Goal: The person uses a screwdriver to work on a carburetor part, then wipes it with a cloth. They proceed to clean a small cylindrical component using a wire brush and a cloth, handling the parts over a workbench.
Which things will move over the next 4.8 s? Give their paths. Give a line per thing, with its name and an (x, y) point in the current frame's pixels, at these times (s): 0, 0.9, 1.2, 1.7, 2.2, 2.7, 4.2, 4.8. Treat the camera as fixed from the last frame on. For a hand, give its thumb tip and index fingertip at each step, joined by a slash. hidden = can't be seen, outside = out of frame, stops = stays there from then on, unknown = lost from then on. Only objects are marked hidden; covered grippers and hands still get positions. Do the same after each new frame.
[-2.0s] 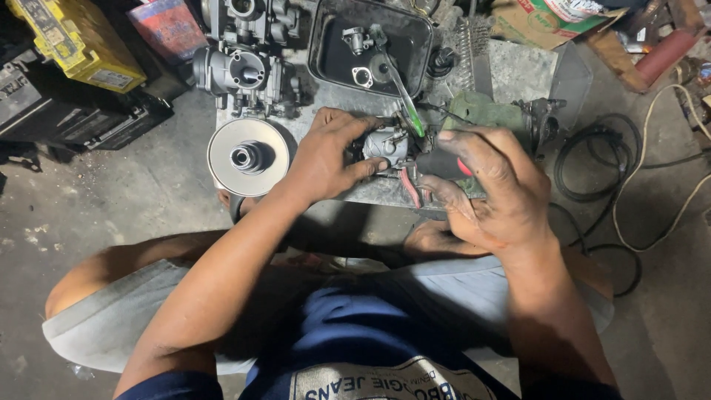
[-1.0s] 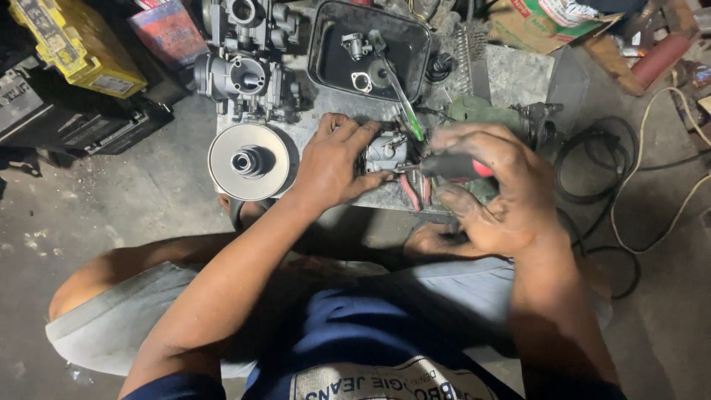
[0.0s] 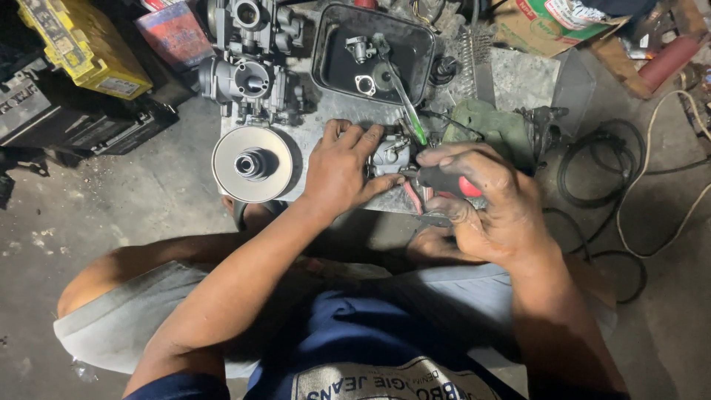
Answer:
red and black screwdriver: (443, 180) (453, 168) (442, 178) (458, 156) (469, 118) (447, 145) (445, 146) (467, 122)
left hand: (399, 177)/(379, 124) (396, 175)/(379, 122) (391, 179)/(382, 125) (380, 182)/(382, 121) (380, 153)/(358, 107) (346, 171)/(355, 118) (378, 182)/(357, 124) (366, 142)/(367, 153)
right hand: (420, 207)/(452, 164) (423, 189)/(448, 139) (416, 185)/(427, 153) (425, 173)/(438, 140) (444, 141)/(449, 130) (428, 170)/(428, 159) (415, 169)/(421, 154) (444, 127)/(441, 144)

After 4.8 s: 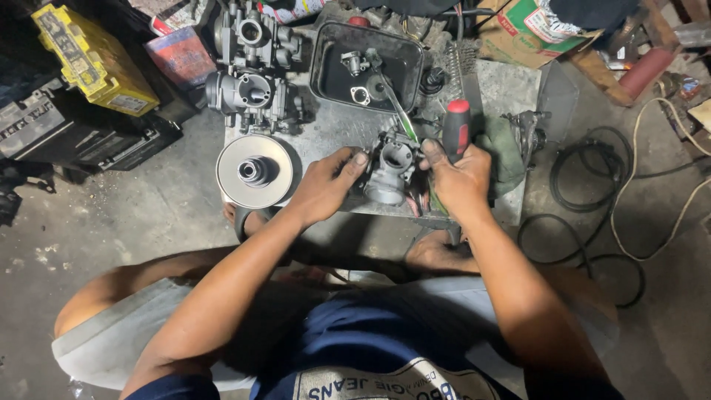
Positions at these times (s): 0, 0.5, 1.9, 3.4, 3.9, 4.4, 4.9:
red and black screwdriver: (457, 133) (445, 121) (403, 160) (391, 180) (401, 170) (395, 167) hidden
small silver carburetor: (389, 168) (392, 170) (358, 160) (348, 149) (352, 149) (345, 145) (360, 172)
left hand: (359, 154)/(362, 165) (354, 169)/(362, 171) (329, 143)/(331, 148) (365, 166)/(340, 123) (354, 165)/(340, 125) (339, 163)/(332, 118) (343, 186)/(364, 142)
right hand: (435, 139)/(433, 155) (421, 131)/(422, 141) (389, 177)/(394, 193) (369, 195)/(374, 194) (408, 193)/(409, 185) (393, 191)/(403, 176) (384, 190)/(384, 167)

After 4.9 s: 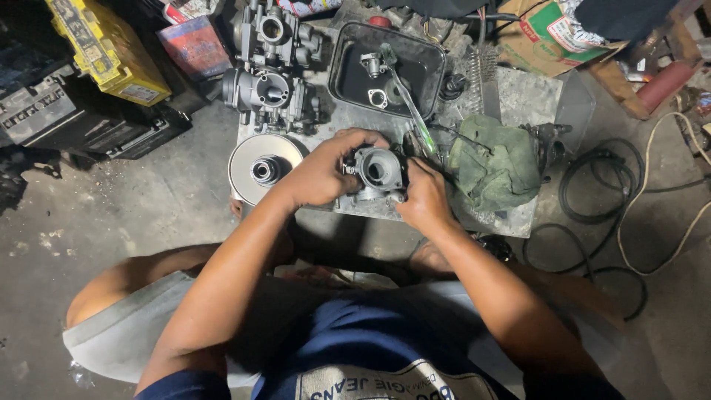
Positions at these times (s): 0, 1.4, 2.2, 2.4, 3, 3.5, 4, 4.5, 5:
small silver carburetor: (377, 172) (391, 174) (390, 172) (383, 173) (379, 175) stops
green cloth: (493, 162) (497, 165) (463, 162) (460, 158) (452, 158) stops
left hand: (358, 185)/(382, 142) (362, 192)/(398, 145) (372, 188)/(395, 147) (372, 188)/(394, 146) (367, 189)/(391, 146) stops
right hand: (396, 191)/(397, 168) (529, 170)/(555, 168) (426, 185)/(434, 181) (407, 173)/(407, 165) (399, 176)/(390, 168) (398, 166)/(387, 165) (395, 177)/(390, 176) (394, 170)/(392, 168) (405, 182)/(398, 168)

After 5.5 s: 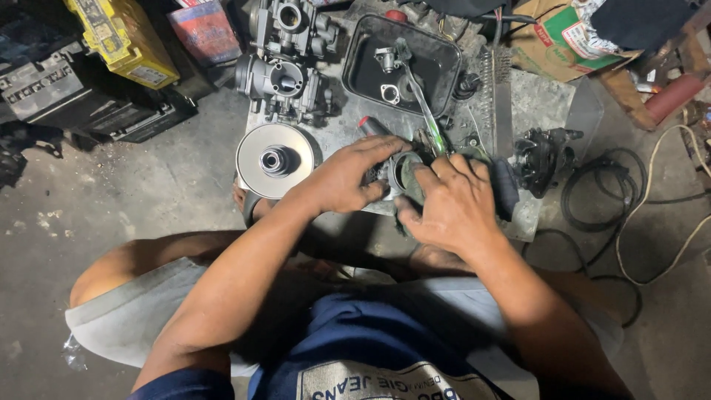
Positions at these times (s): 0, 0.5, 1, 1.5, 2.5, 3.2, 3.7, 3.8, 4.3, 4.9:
green cloth: (416, 176) (440, 169) (410, 204) (410, 207) (413, 202) (417, 209) (421, 180) (427, 175) (408, 216) (480, 197)
right hand: (401, 202)/(417, 169) (406, 204)/(412, 162) (416, 207)/(418, 176) (415, 202)/(415, 175) (407, 183)/(411, 163) (423, 198)/(414, 184) (401, 183)/(397, 165) (410, 178)/(405, 159) (423, 183)/(421, 168) (511, 193)/(512, 192)

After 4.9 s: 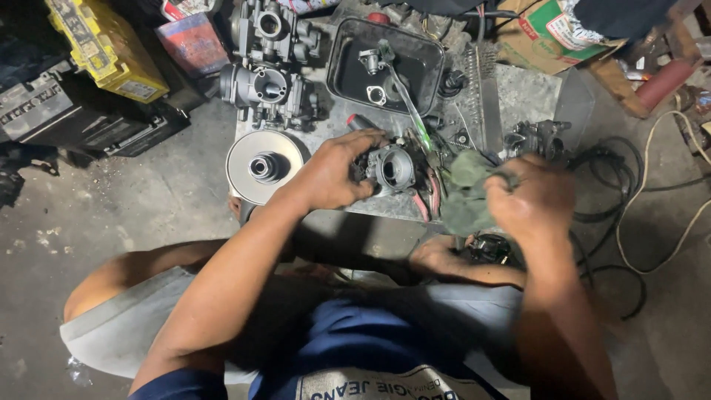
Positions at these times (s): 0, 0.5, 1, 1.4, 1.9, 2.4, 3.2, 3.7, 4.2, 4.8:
small silver carburetor: (390, 168) (379, 160) (380, 156) (382, 169) (380, 169) (375, 171) (381, 170) (384, 180) stops
green cloth: (471, 193) (481, 191) (481, 189) (480, 188) (481, 188) (485, 189) (504, 190) (540, 189) stops
black cylindrical carburetor slide with needle: (452, 82) (452, 82) (452, 82) (452, 82) (452, 82) (452, 82) (452, 82) (452, 82) (464, 92) (480, 68)
left hand: (368, 183)/(385, 141) (363, 178)/(377, 136) (363, 173)/(374, 130) (363, 178)/(378, 133) (367, 186)/(381, 132) (364, 191)/(383, 133) (392, 181)/(402, 123) (423, 139)/(429, 100) (425, 115)/(423, 80) (441, 100)/(440, 72)
right hand: (500, 188)/(501, 186) (505, 191)/(513, 173) (492, 189)/(504, 172) (489, 191)/(509, 169) (489, 191)/(515, 163) (492, 194)/(518, 162) (517, 166)/(511, 157) (491, 127)/(502, 109) (464, 98)/(479, 85) (489, 76)/(503, 52)

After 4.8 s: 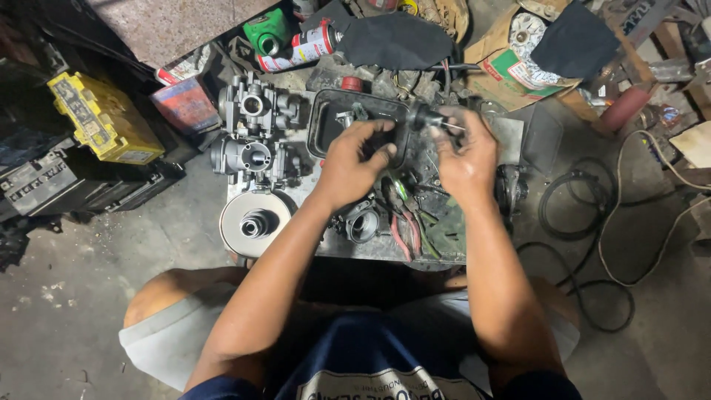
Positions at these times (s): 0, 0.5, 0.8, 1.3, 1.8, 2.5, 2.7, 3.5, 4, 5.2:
black cylindrical carburetor slide with needle: (429, 119) (377, 127) (360, 118) (358, 113) (357, 108) (363, 111) (361, 110) (364, 111) (356, 118) (352, 131)
small brush with translucent green handle: (397, 186) (397, 186) (381, 154) (393, 142) (394, 134) (376, 139) (374, 142) (378, 140) (382, 139) (391, 142)
left hand: (393, 153)/(390, 129) (367, 137)/(362, 139) (348, 129)/(348, 131) (347, 127)/(346, 122) (347, 126)/(346, 129) (355, 131)/(354, 130) (349, 126)/(349, 126) (356, 127)/(356, 128) (339, 123)/(341, 130) (342, 126)/(350, 128)
right hand: (434, 129)/(441, 110) (388, 142)/(398, 113) (376, 160)/(384, 143) (400, 160)/(405, 145) (406, 151)/(416, 141) (379, 153)/(381, 143) (377, 156)/(374, 145) (385, 156)/(379, 144) (397, 151)/(388, 141) (405, 146)/(399, 136)

